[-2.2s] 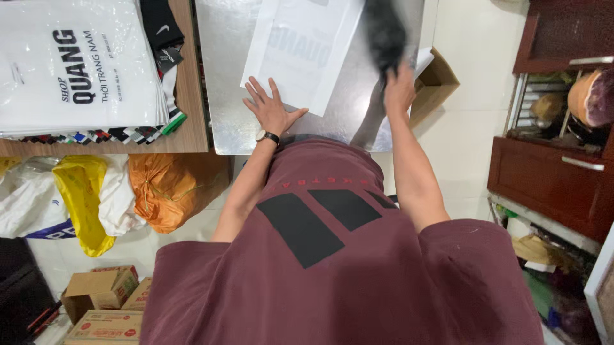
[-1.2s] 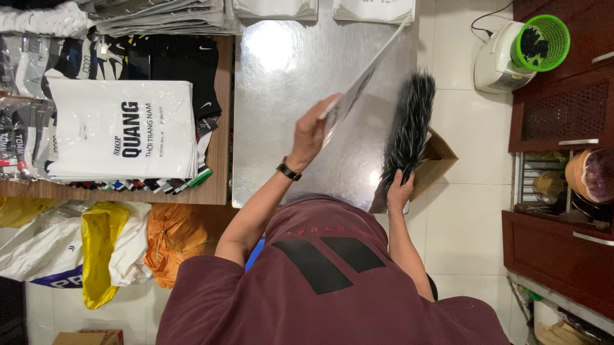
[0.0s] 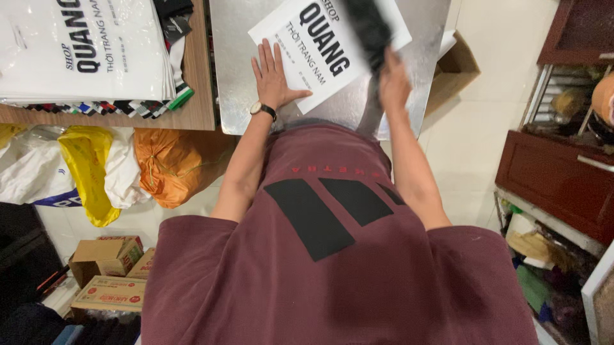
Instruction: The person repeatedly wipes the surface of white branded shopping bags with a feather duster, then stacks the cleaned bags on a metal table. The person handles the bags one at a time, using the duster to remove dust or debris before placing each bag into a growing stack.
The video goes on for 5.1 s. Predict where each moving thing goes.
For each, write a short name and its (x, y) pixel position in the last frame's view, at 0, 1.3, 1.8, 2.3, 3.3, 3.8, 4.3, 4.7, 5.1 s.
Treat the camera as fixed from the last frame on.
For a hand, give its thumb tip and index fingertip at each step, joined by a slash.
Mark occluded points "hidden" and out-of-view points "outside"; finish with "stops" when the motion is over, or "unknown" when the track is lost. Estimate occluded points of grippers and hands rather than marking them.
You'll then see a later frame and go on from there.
black feather duster with red handle: (367, 29) hidden hidden hidden hidden (301, 72) (443, 31) (440, 47) (395, 56)
white Shop Quang plastic bag: (326, 43) (320, 52) (320, 56) (319, 66) (319, 70) (323, 92) (316, 67) (320, 58) (331, 57)
left hand: (314, 94)/(272, 37) (291, 88)/(264, 59) (298, 98)/(266, 67) (322, 141)/(321, 120) (304, 102)/(272, 72) (314, 108)/(273, 76) (273, 59)/(261, 57) (320, 102)/(313, 104) (305, 59)/(293, 21)
right hand: (384, 67)/(387, 43) (267, 86)/(257, 51) unknown

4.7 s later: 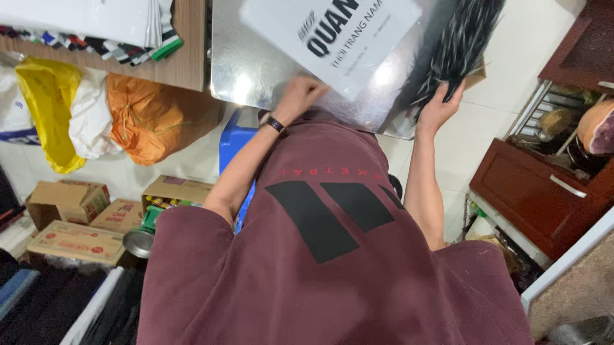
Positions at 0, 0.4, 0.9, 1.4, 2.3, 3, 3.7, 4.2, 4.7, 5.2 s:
black feather duster with red handle: (459, 43) (411, 44) (425, 28) (423, 26) (390, 20) outside outside stops
white Shop Quang plastic bag: (333, 31) (347, 32) (340, 34) (337, 34) (332, 32) (340, 26) (306, 28) (308, 3) outside outside
left hand: (324, 80)/(317, 80) (317, 29)/outside (320, 64)/outside (312, 75)/outside (305, 78)/outside (280, 8)/outside outside (280, 24)/(243, 10) (285, 37)/(271, 23) (271, 37)/outside
right hand: (445, 83)/(462, 73) (403, 83)/(426, 67) (420, 50)/(435, 20) (411, 46)/(432, 22) (398, 48)/(407, 20) unknown

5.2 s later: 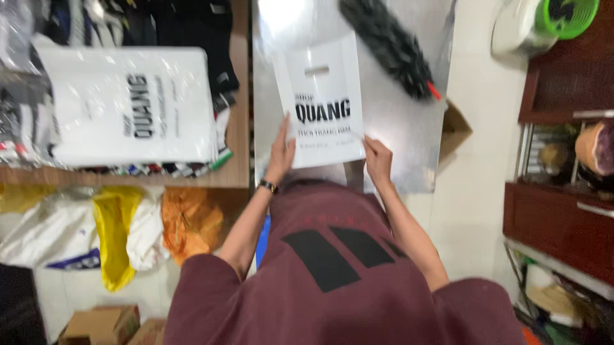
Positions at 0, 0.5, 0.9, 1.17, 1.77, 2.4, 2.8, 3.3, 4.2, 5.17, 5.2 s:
black feather duster with red handle: (388, 46) (388, 46) (388, 46) (388, 46) (388, 46) (388, 46) (388, 46) (388, 46) (402, 78) (370, 99) (349, 105)
white Shop Quang plastic bag: (321, 103) (358, 62) outside outside outside hidden hidden hidden hidden hidden hidden
white Shop Quang plastic bag: hidden hidden hidden hidden hidden (411, 143) (406, 147) (453, 155) (330, 107) (324, 113) (319, 116)
left hand: (292, 140)/(285, 115) (316, 101)/(314, 72) outside outside outside (322, 91)/(306, 65) (322, 92)/(305, 64) (324, 90)/(308, 65) (299, 120)/(293, 124) (316, 165)/(282, 114) (316, 165)/(283, 114)
right hand: (365, 142)/(364, 135) (394, 120)/(396, 113) outside outside (461, 16)/(472, 9) (398, 159)/(404, 160) (395, 139)/(397, 148) (450, 155)/(445, 166) (401, 86)/(418, 60) (377, 123)/(382, 104) (372, 136)/(372, 117)

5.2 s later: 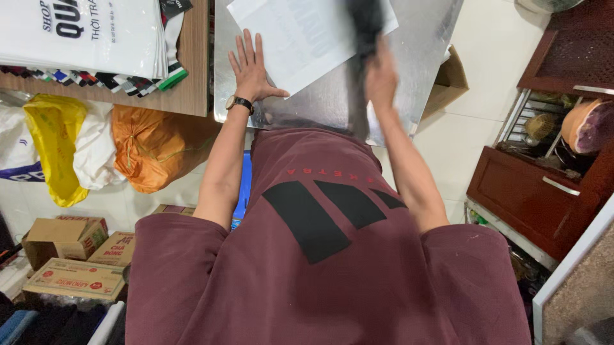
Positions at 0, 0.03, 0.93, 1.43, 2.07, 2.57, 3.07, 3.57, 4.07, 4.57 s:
black feather duster with red handle: (366, 24) (339, 28) (367, 28) (364, 30) (466, 60) (457, 69) (427, 65) (350, 37) (365, 60) (353, 43)
white Shop Quang plastic bag: (309, 34) (303, 37) (307, 36) (305, 36) (307, 30) (356, 33) (324, 42) (317, 44) (320, 50) (316, 49)
left hand: (292, 100)/(257, 26) (292, 100)/(258, 27) (293, 101)/(258, 25) (293, 99)/(259, 30) (313, 82)/(316, 65) (326, 42)/(335, 29) (285, 32)/(285, 1) (301, 94)/(259, 45) (302, 106)/(259, 48) (302, 106)/(260, 48)
right hand: (370, 58)/(381, 33) (361, 74)/(366, 49) (367, 62)/(377, 36) (365, 66)/(376, 40) (439, 98)/(452, 92) (426, 113)/(438, 107) (411, 105)/(429, 94) (373, 67)/(376, 45) (397, 111)/(400, 88) (378, 75)/(379, 52)

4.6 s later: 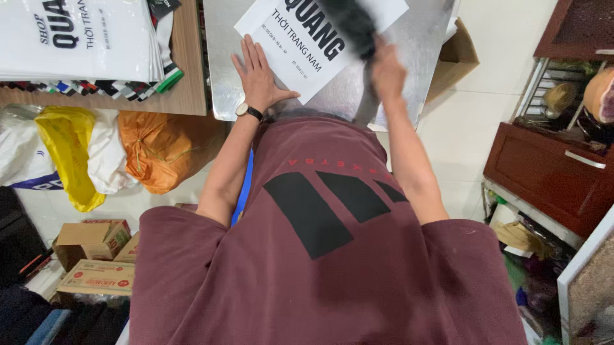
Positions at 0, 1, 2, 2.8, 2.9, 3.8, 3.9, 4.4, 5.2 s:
black feather duster with red handle: (349, 23) (426, 20) (299, 62) (294, 18) (272, 40) (286, 28) (275, 34) (451, 27) (366, 27)
white Shop Quang plastic bag: (312, 34) (303, 7) (320, 25) (325, 17) (319, 21) (327, 23) (322, 17) (321, 21) (313, 27)
left hand: (302, 95)/(254, 38) (312, 61)/(307, 71) (293, 94)/(276, 28) (298, 89)/(261, 17) (297, 90)/(263, 20) (293, 92)/(259, 45) (293, 91)/(260, 43) (330, 66)/(332, 54) (313, 83)/(306, 40)
right hand: (379, 56)/(378, 30) (416, 79)/(432, 65) (364, 108)/(361, 82) (340, 71)/(340, 45) (338, 76)/(331, 51) (351, 81)/(347, 56) (350, 69)/(341, 44) (446, 54)/(468, 41) (397, 71)/(399, 49)

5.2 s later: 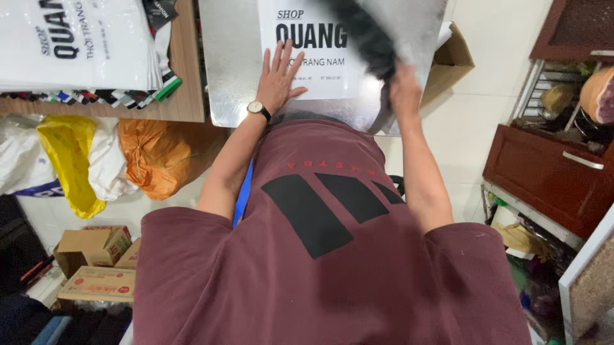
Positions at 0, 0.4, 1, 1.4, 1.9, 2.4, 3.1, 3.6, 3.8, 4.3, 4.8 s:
black feather duster with red handle: (363, 34) (285, 21) outside outside stops
white Shop Quang plastic bag: (311, 34) (313, 33) (311, 17) (307, 20) (301, 35) (323, 17) outside outside outside hidden hidden
left hand: (311, 89)/(303, 47) (310, 89)/(296, 39) (273, 39)/(267, 30) (273, 41)/(253, 33) (270, 60)/(263, 50) (279, 48)/(271, 23) outside outside outside outside outside
right hand: (393, 77)/(395, 55) (354, 48)/(348, 22) (393, 46)/(413, 8) (340, 61)/(359, 45) (344, 63)/(352, 60) (360, 69)/(366, 57) outside outside outside (437, 71)/(442, 76) (383, 67)/(389, 73)

